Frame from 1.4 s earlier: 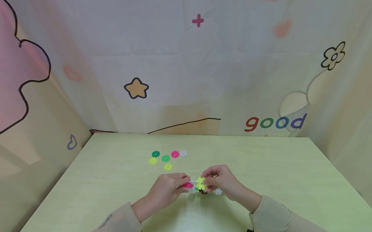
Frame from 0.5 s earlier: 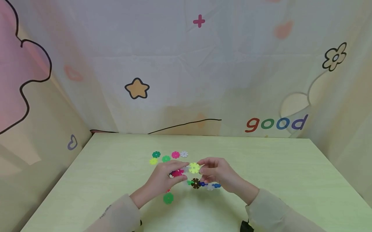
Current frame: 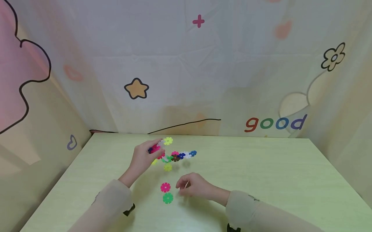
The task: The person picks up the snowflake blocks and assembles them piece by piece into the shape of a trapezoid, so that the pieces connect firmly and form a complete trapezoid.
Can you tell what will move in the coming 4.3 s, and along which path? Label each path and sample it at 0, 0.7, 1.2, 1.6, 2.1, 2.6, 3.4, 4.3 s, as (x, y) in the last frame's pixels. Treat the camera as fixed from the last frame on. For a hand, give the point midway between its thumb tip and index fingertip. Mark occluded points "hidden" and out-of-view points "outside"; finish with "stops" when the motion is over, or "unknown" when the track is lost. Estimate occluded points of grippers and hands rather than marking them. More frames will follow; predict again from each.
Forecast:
multicolored snowflake block assembly: (170, 154) (167, 154) (173, 160) (178, 166) (183, 176) (186, 182) (189, 189) (190, 188)
light green snowflake block: (168, 198) (168, 198) (179, 195) (192, 192) (200, 170) (198, 167) (197, 172) (194, 173)
left hand: (168, 143) (165, 144) (170, 147) (176, 153) (181, 161) (185, 166) (189, 171) (191, 172)
right hand: (180, 186) (169, 193) (179, 190) (193, 185) (201, 166) (200, 162) (198, 168) (196, 168)

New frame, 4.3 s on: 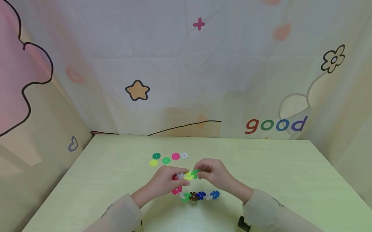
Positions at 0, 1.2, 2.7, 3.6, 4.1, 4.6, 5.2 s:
multicolored snowflake block assembly: (190, 189) (175, 164) (178, 172) (182, 182) (186, 184) (188, 186) (191, 191)
light green snowflake block: (195, 174) (177, 149) (183, 162) (188, 172) (192, 177) (194, 181) (196, 189)
pink snowflake block: hidden (166, 189) (196, 194) (205, 182) (204, 176) (204, 181) (205, 190)
left hand: (191, 174) (174, 151) (179, 162) (183, 171) (187, 175) (188, 178) (191, 186)
right hand: (196, 169) (169, 193) (195, 189) (206, 176) (204, 169) (203, 173) (203, 181)

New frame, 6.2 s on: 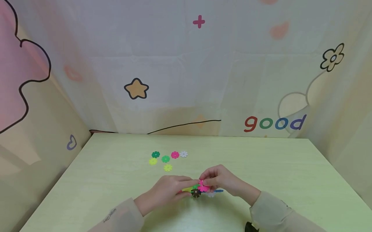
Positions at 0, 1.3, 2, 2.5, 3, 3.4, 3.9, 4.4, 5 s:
multicolored snowflake block assembly: (196, 191) (172, 193) (173, 193) (174, 193) (173, 193) (173, 193) (176, 190) (180, 188) (182, 188)
light green snowflake block: (195, 188) (170, 186) (170, 187) (170, 187) (170, 186) (170, 186) (173, 182) (178, 179) (180, 179)
pink snowflake block: (203, 186) (178, 186) (179, 186) (179, 186) (178, 186) (178, 185) (182, 180) (187, 178) (189, 177)
white snowflake block: (184, 154) hidden (195, 154) (206, 162) (206, 164) (209, 163) (206, 165) (200, 173) (197, 176)
pink snowflake block: (175, 155) (175, 155) (188, 156) (198, 164) stops
left hand: (197, 184) (174, 183) (175, 184) (175, 184) (174, 183) (175, 183) (177, 179) (182, 176) (183, 176)
right hand: (201, 177) (174, 163) (190, 163) (204, 157) (206, 159) (209, 159) (206, 160) (201, 168) (199, 171)

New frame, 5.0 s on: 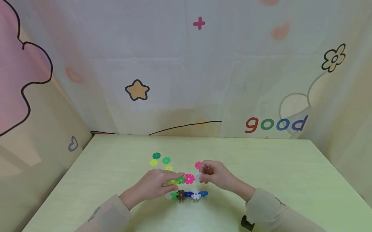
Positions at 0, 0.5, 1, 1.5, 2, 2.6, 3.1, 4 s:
multicolored snowflake block assembly: (183, 189) (183, 191) (184, 195) (185, 196) (185, 195) (178, 193) (170, 190) (171, 190)
light green snowflake block: (181, 180) (182, 182) (182, 186) (182, 185) (182, 183) (174, 181) (165, 178) (165, 178)
pink snowflake block: (189, 179) (190, 182) (190, 185) (190, 183) (190, 181) (182, 180) (174, 177) (174, 178)
white snowflake block: (198, 177) (198, 180) (197, 184) (197, 182) (197, 178) (190, 178) (181, 175) (182, 175)
left hand: (184, 177) (185, 179) (185, 183) (187, 182) (192, 179) (186, 178) (177, 174) (177, 175)
right hand: (200, 172) (200, 175) (200, 180) (199, 178) (199, 175) (198, 166) (199, 160) (202, 163)

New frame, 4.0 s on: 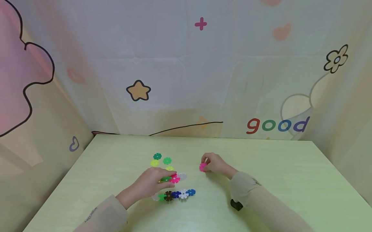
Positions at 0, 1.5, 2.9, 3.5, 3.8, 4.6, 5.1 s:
multicolored snowflake block assembly: (171, 191) (175, 190) (182, 195) (182, 193) (182, 192) (140, 176) (136, 176)
light green snowflake block: (166, 179) (171, 180) hidden (175, 188) (175, 189) (135, 167) (131, 166)
pink snowflake block: (175, 179) (179, 179) (185, 190) (184, 186) (183, 186) (143, 164) (139, 163)
white snowflake block: (183, 176) (187, 178) (192, 187) (191, 183) (190, 182) (148, 160) (145, 160)
pink snowflake block: (203, 167) (195, 176) (200, 186) (199, 183) (198, 180) (155, 158) (151, 157)
left hand: (178, 176) (182, 177) (188, 187) (190, 181) (191, 181) (153, 161) (150, 159)
right hand: (203, 163) (196, 170) (200, 178) (199, 174) (197, 172) (174, 166) unknown

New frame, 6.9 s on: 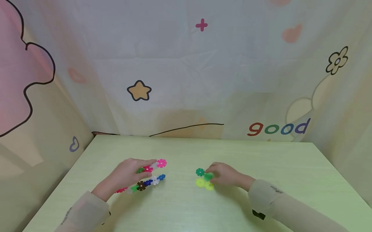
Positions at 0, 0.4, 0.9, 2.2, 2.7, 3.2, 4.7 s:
multicolored snowflake block assembly: (143, 180) (146, 182) (150, 184) (167, 192) (169, 195) (171, 199) (182, 207)
light green snowflake block: (141, 170) (143, 172) (148, 174) (163, 182) (165, 185) (167, 188) hidden
pink snowflake block: (149, 169) (151, 171) (156, 173) (173, 182) (175, 185) (177, 188) hidden
white snowflake block: (155, 166) (158, 168) (163, 170) (180, 179) (182, 182) (184, 185) (183, 181)
pink snowflake block: (162, 163) (164, 166) (170, 168) (187, 177) (190, 180) (191, 184) (187, 176)
light green snowflake block: (208, 177) (207, 176) (209, 177) (197, 175) (199, 179) (200, 182) (190, 167)
left hand: (159, 166) (161, 167) (165, 170) (181, 178) (184, 181) (186, 184) (190, 170)
right hand: (208, 174) (208, 173) (210, 172) (200, 170) (201, 173) (202, 177) (191, 162)

